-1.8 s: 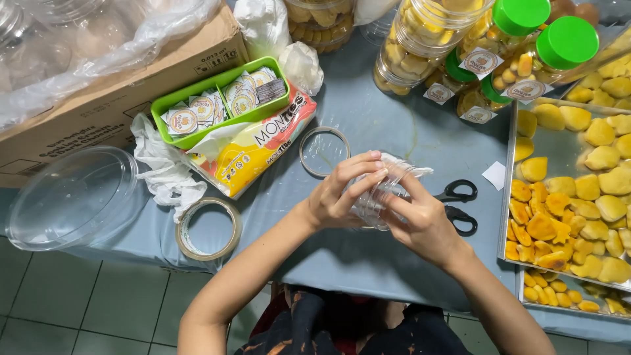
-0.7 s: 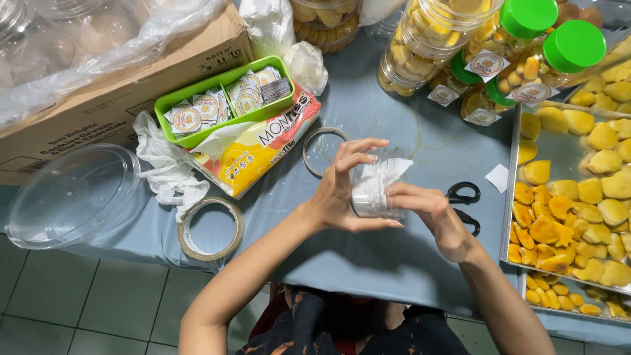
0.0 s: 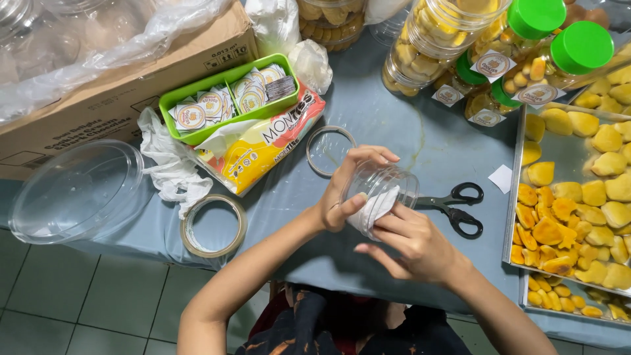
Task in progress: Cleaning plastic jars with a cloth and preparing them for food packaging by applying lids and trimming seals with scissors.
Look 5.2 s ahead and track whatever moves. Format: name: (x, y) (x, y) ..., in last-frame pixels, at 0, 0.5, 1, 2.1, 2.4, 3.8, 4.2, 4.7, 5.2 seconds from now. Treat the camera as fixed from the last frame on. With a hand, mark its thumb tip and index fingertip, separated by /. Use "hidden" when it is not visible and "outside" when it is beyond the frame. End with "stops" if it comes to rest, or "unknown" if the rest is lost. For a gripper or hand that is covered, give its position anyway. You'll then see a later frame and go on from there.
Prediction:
clear plastic jar: (380, 196) (376, 198) (363, 193) (377, 192) (378, 194) (383, 203) (386, 199) (386, 194) (370, 152)
white wiping cloth: (375, 209) (402, 195) (459, 152) (392, 195) (392, 196) (380, 188) (373, 208) (377, 195) (444, 166)
left hand: (363, 201)/(381, 162) (358, 214)/(386, 153) (329, 195)/(379, 153) (349, 171)/(393, 148) (347, 174)/(393, 151) (361, 179)/(397, 161) (372, 214)/(395, 168) (383, 210)/(393, 163) (336, 164)/(346, 128)
right hand: (359, 245)/(371, 237) (400, 220)/(389, 197) (453, 166)/(449, 153) (407, 212)/(380, 204) (407, 210)/(384, 205) (381, 215)/(373, 201) (371, 227)/(361, 221) (375, 213)/(371, 205) (439, 168)/(442, 167)

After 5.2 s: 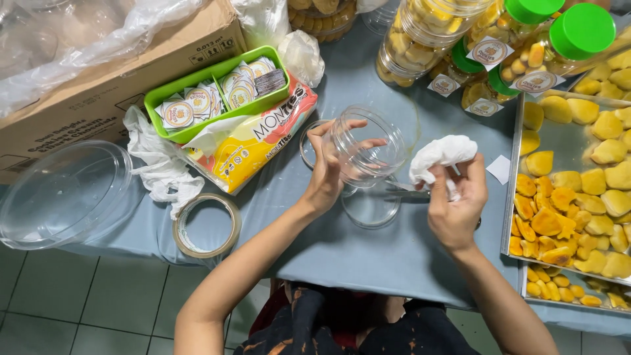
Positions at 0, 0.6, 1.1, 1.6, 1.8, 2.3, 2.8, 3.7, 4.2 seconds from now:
clear plastic jar: (365, 146) (368, 154) (364, 167) (385, 193) (380, 183) (380, 182) (384, 187) (385, 182) (380, 173)
white wiping cloth: (442, 159) (411, 184) (425, 174) (426, 165) (405, 194) (391, 168) (394, 166) (414, 184) (401, 178)
left hand: (330, 160)/(341, 122) (330, 154)/(352, 124) (324, 146)/(373, 118) (386, 234)/(394, 135) (393, 224)/(386, 131) (400, 213)/(377, 175) (399, 220)/(379, 184) (401, 221)/(362, 177) (392, 211)/(357, 171)
right hand: (436, 161)/(440, 159) (395, 187)/(405, 186) (411, 180)/(416, 170) (423, 181)/(419, 178) (398, 218)/(404, 207) (385, 201)/(389, 190) (372, 224)/(392, 187) (419, 238)/(409, 204) (392, 210)/(390, 197)

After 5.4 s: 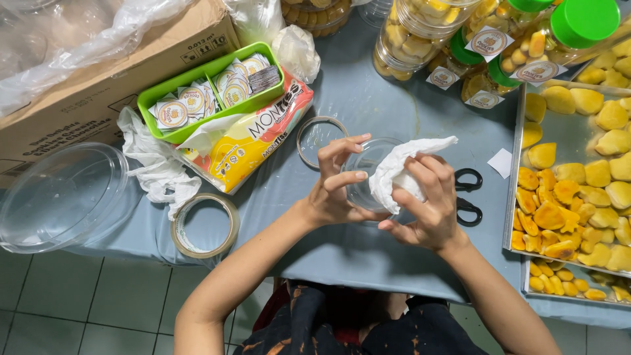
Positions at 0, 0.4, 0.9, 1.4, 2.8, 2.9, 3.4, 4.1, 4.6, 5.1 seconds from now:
clear plastic jar: (380, 177) (377, 172) (381, 182) (381, 184) (388, 184) (385, 193) (381, 193) (384, 196) (384, 182) (384, 195)
white wiping cloth: (401, 170) (411, 166) (419, 155) (392, 180) (378, 194) (378, 191) (377, 200) (381, 196) (387, 201) (391, 191)
left hand: (396, 214)/(362, 177) (399, 205)/(354, 168) (398, 216)/(363, 184) (395, 220)/(368, 182) (383, 225)/(380, 161) (369, 224)/(382, 160) (379, 235)/(369, 166) (380, 237)/(373, 170) (385, 221)/(367, 159) (375, 223)/(375, 159)
right hand: (376, 229)/(397, 194) (395, 224)/(410, 190) (416, 210)/(423, 181) (391, 255)/(391, 205) (358, 235)/(377, 212) (360, 244)/(374, 214) (367, 254)/(374, 226) (370, 262)/(376, 216) (398, 221)/(379, 215) (394, 204)/(392, 206)

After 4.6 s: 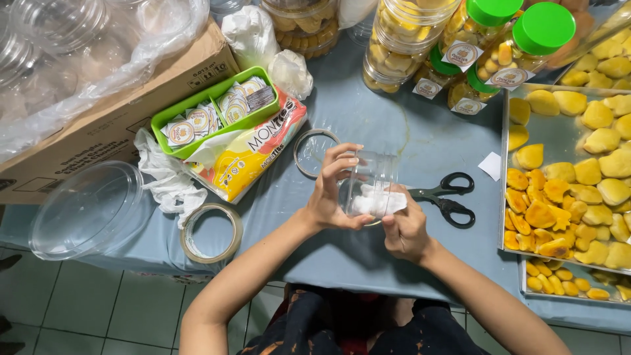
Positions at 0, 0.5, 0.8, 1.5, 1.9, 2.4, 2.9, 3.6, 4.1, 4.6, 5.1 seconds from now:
clear plastic jar: (373, 183) (374, 196) (373, 189) (372, 186) (346, 159) (347, 171) (357, 185) (374, 191) (373, 184) (379, 188) (379, 185)
white wiping cloth: (379, 202) (383, 194) (376, 184) (376, 178) (413, 152) (438, 198) (438, 196) (386, 187) (373, 198) (382, 185) (384, 198)
left hand: (376, 220)/(356, 163) (366, 223)/(365, 163) (383, 229)/(361, 174) (385, 223)/(366, 167) (346, 189)/(322, 124) (303, 167)/(344, 118) (312, 184)/(355, 121) (357, 230)/(356, 127) (363, 224)/(353, 129) (390, 230)/(365, 154) (388, 229)/(369, 141)
right hand: (389, 221)/(373, 216) (386, 205)/(384, 208) (381, 249)/(372, 211) (438, 192)/(372, 166) (438, 196)/(399, 169) (418, 204)/(420, 195) (410, 209)/(441, 208) (374, 246)/(374, 204) (357, 259)/(363, 218) (439, 163)/(391, 158) (461, 184)/(391, 204)

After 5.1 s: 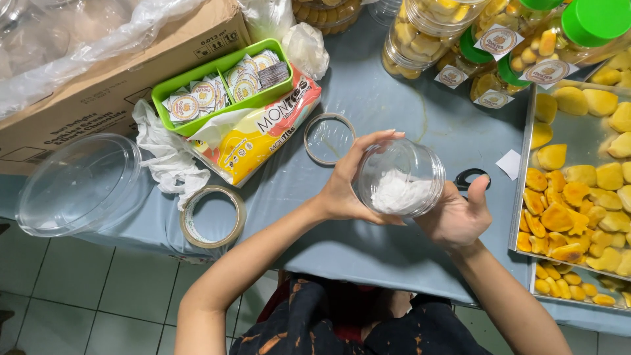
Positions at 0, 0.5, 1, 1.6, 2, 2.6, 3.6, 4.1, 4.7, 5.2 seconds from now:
white wiping cloth: (400, 192) (386, 176) (396, 175) (396, 181) (386, 184) (409, 168) (404, 170) (393, 181) (397, 159) (391, 183)
left hand: (405, 226)/(393, 130) (403, 214)/(394, 130) (383, 195)/(387, 127) (386, 206)/(399, 137) (382, 206)/(400, 140) (387, 211)/(389, 142) (387, 218)/(389, 154) (394, 218)/(396, 155) (393, 213)/(394, 152) (387, 210)/(399, 149)
right hand: (485, 182)/(408, 199) (389, 254)/(380, 185) (381, 267)/(381, 211) (380, 267)/(385, 212) (376, 262)/(377, 202) (409, 195)/(403, 180) (359, 216)/(384, 185) (386, 216)/(390, 189) (376, 203)/(378, 178) (390, 204)/(393, 185)

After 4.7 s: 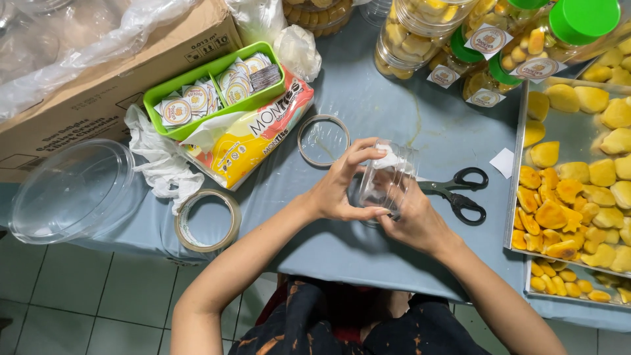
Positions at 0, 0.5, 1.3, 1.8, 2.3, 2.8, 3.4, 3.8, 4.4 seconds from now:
clear plastic jar: (385, 179) (389, 185) (384, 183) (372, 146) (387, 127) stops
white wiping cloth: (389, 160) (384, 183) (389, 168) (410, 150) (411, 194) (418, 205) (415, 187) (377, 190) (367, 196)
clear plastic jar lid: (378, 201) (378, 201) (378, 201) (378, 201) (378, 201) (379, 193) (374, 179) (372, 175) (366, 178)
left hand: (386, 213)/(385, 153) (380, 211)/(390, 150) (387, 215)/(387, 155) (387, 178)/(346, 140) (380, 167)/(354, 130) (380, 205)/(378, 152) (384, 226)/(379, 137) (365, 212)/(382, 138) (354, 220)/(374, 141)
right hand: (370, 204)/(371, 179) (384, 205)/(386, 186) (372, 222)/(374, 172) (400, 173)/(406, 159) (389, 191)/(395, 181) (389, 209)/(391, 207) (462, 183)/(419, 155) (386, 215)/(384, 189) (376, 259)/(375, 215)

